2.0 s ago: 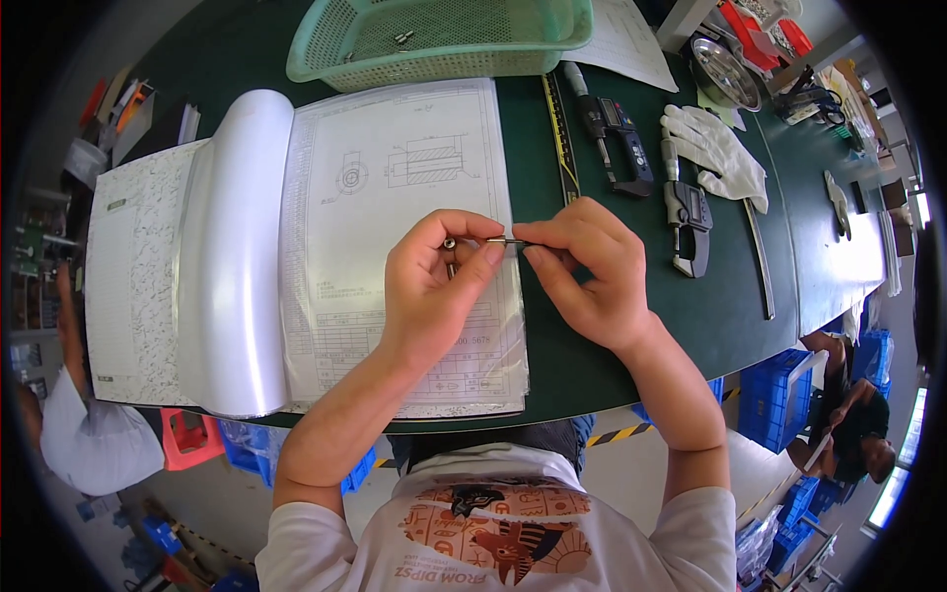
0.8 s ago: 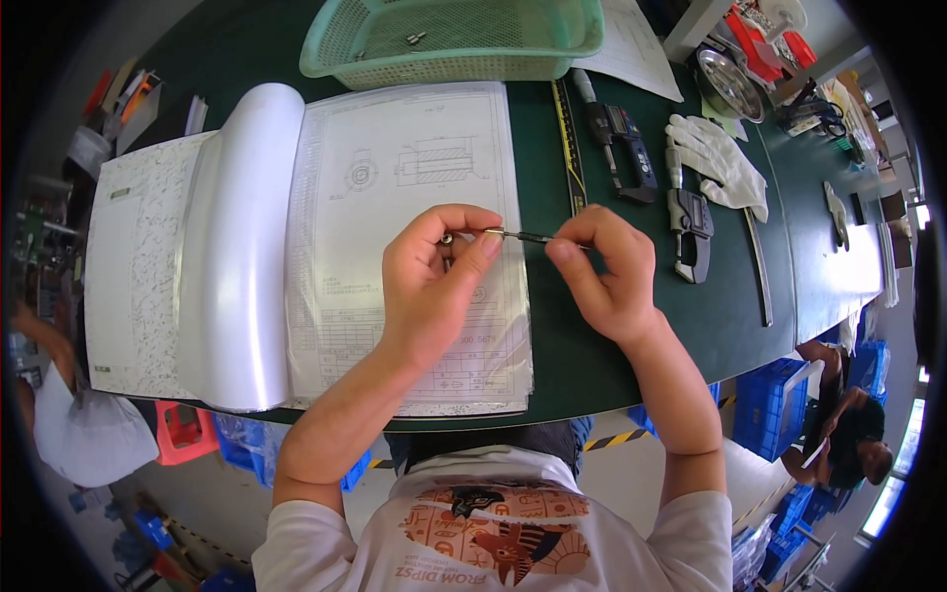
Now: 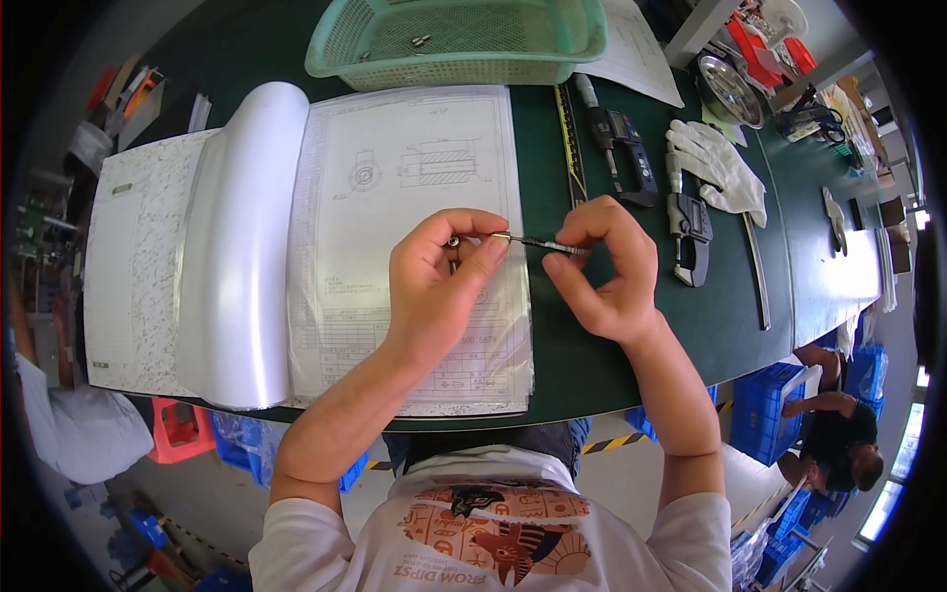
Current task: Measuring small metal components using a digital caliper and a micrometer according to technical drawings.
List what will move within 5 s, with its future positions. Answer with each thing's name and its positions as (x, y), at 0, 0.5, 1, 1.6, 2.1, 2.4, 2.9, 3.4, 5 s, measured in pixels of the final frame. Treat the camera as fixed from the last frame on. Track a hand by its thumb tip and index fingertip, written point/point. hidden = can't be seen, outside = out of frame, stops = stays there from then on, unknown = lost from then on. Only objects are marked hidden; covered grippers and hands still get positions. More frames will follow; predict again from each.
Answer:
black thread plug gauge: (553, 246) (549, 244) (546, 248) (544, 248) (540, 252) (537, 255) (549, 258) stops
small metal sleeve: (500, 235) (501, 236) (509, 241) (512, 243) (517, 246) (518, 249) (517, 248) (516, 249) hidden
left hand: (503, 247)/(502, 229) (504, 245)/(503, 228) (507, 246)/(507, 232) (512, 249)/(511, 234) (514, 252)/(513, 237) (516, 257)/(517, 242) stops
right hand: (552, 251)/(569, 252) (558, 249)/(571, 245) (559, 247)/(573, 249) (551, 254)/(565, 250) (544, 258)/(558, 252) (539, 265)/(555, 256) (537, 270)/(551, 259) (542, 262)/(557, 248) (537, 263)/(545, 248)

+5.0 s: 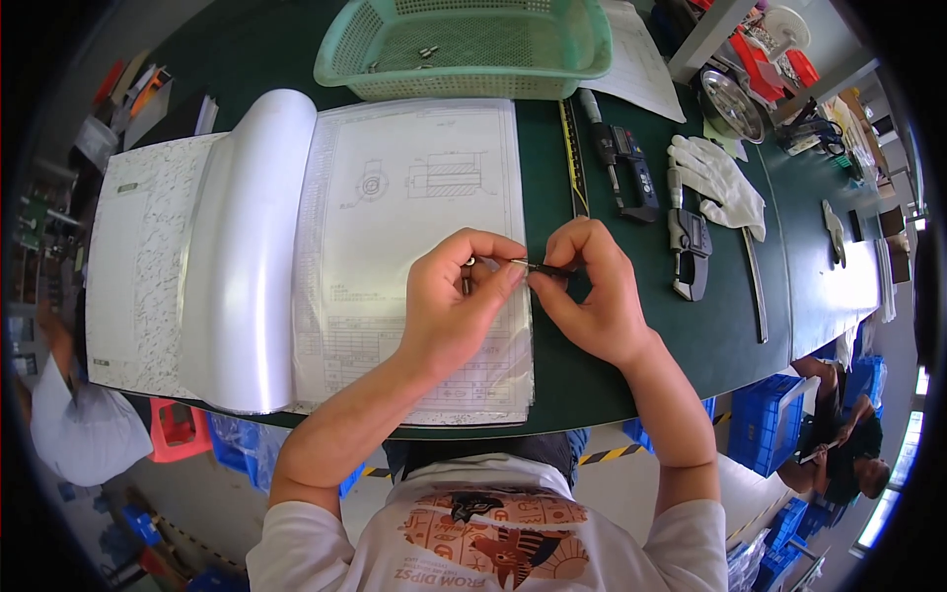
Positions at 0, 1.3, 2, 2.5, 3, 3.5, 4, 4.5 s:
black thread plug gauge: (553, 271) (535, 264) (561, 271) (562, 279) stops
bunch of small metal sleeves: hidden (474, 266) (487, 282) (496, 294) (492, 288) (488, 282) (484, 276) (483, 276)
right hand: (540, 276)/(548, 261) (539, 282)/(551, 265) (535, 277)/(540, 264) (526, 275)/(527, 257) (531, 278)/(544, 254) (551, 269)/(555, 262) stops

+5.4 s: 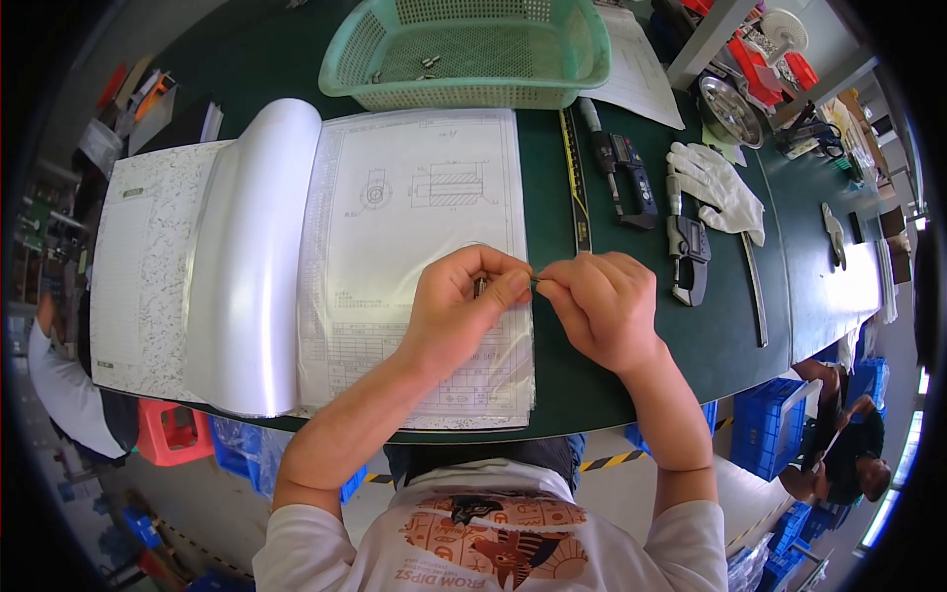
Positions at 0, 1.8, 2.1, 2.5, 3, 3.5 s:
black thread plug gauge: (539, 280) (555, 267) (552, 276) (540, 279) (540, 274) (541, 287)
left hand: (525, 278)/(527, 277) (511, 259)/(515, 255) (513, 257)/(513, 275) (515, 269)/(507, 280) (516, 271)/(509, 284) (526, 280)/(516, 293)

